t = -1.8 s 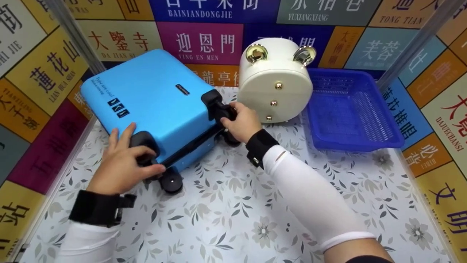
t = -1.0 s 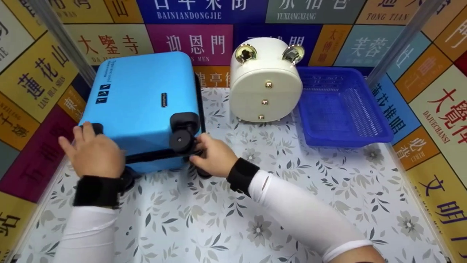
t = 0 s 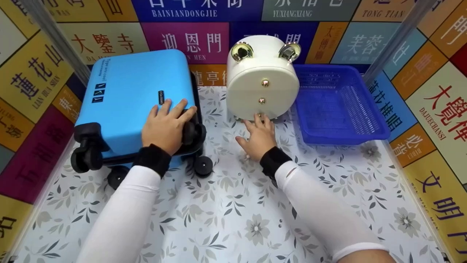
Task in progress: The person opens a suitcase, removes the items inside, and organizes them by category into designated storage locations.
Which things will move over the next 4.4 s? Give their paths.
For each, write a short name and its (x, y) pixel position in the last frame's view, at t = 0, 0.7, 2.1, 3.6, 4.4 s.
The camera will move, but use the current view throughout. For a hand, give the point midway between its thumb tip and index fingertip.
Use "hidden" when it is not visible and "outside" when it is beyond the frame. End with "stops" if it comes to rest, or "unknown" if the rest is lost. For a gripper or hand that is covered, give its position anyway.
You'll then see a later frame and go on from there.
small blue wheeled suitcase: (139, 110) (137, 110) (134, 111) (115, 105) (127, 99)
left hand: (195, 114) (201, 120) (141, 87) (52, 90) (58, 112)

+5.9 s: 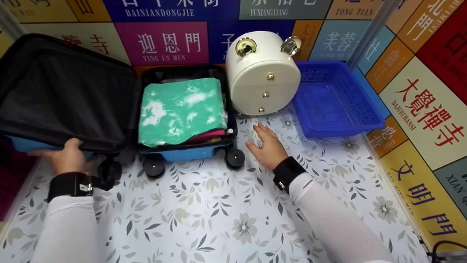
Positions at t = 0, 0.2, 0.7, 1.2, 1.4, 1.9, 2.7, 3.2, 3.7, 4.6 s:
small blue wheeled suitcase: (128, 106) (128, 108) (130, 116) stops
green and white tie-dye garment: (182, 111) (182, 111) (182, 111) (182, 111) (182, 111) (182, 110) (182, 109) (183, 109) (181, 107) (205, 82)
left hand: (61, 145) (61, 145) (68, 147) (77, 126) (115, 108) (152, 112) (158, 117) (155, 111) (158, 108) (187, 88)

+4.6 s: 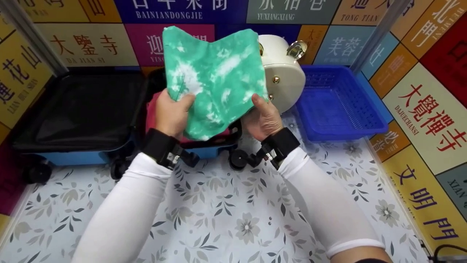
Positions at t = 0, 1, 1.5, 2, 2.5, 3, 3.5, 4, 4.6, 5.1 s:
green and white tie-dye garment: (214, 83) (288, 69) (359, 63) (362, 87) (344, 95) (337, 102) stops
folded pink garment: (155, 113) (155, 113) (155, 113) (155, 113) (155, 113) (155, 113) (155, 113) (155, 113) (155, 113) (188, 110)
left hand: (196, 89) (269, 80) (238, 95) (174, 113) (172, 117) unknown
right hand: (253, 87) (298, 86) (367, 78) (379, 94) (360, 100) (363, 100) (366, 105) (362, 104) (250, 106) (223, 109)

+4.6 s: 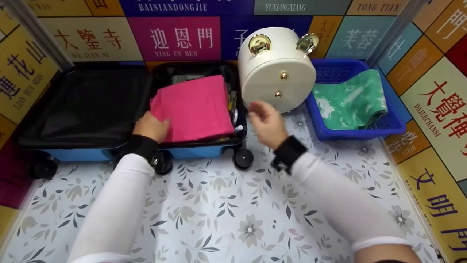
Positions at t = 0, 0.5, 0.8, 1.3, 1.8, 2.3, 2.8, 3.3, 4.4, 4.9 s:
folded pink garment: (193, 109) (191, 108) (191, 108) (191, 108) (191, 108) (190, 108) (190, 108) (190, 108) (192, 96) (191, 87)
left hand: (166, 113) (176, 117) (176, 117) (171, 110) (167, 104) (164, 103) (166, 102) (170, 107) (179, 90) (186, 69)
right hand: (256, 105) (228, 107) (225, 113) (224, 111) (224, 107) (224, 106) (225, 106) (223, 109) (227, 97) (219, 98)

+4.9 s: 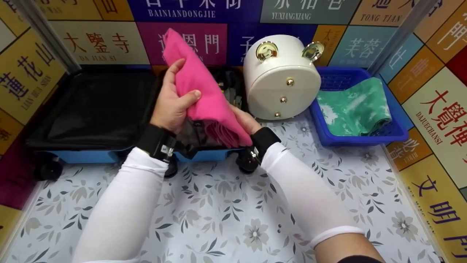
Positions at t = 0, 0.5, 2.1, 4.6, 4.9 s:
folded pink garment: (203, 91) (215, 91) hidden (362, 103) (364, 105)
left hand: (197, 73) (197, 80) (250, 92) unknown
right hand: (226, 102) (248, 93) unknown

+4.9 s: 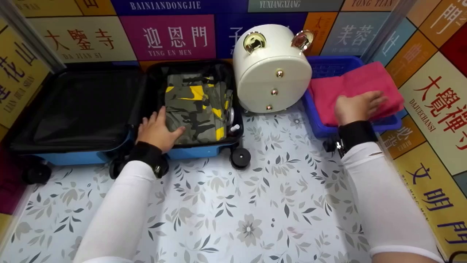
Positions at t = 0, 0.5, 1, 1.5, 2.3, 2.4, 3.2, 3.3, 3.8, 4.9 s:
grey and yellow camouflage garment: (197, 109) (197, 109) (197, 109) (195, 107) (194, 108) (194, 108) (195, 108) (195, 108) (194, 108) (184, 100)
left hand: (179, 114) (177, 112) (176, 112) (175, 117) (174, 119) (175, 119) (175, 115) (176, 114) (180, 111) (176, 104)
right hand: (367, 92) (309, 81) (215, 110) (213, 111) (214, 116) (214, 116) (219, 114) (219, 113) (218, 111) (212, 94)

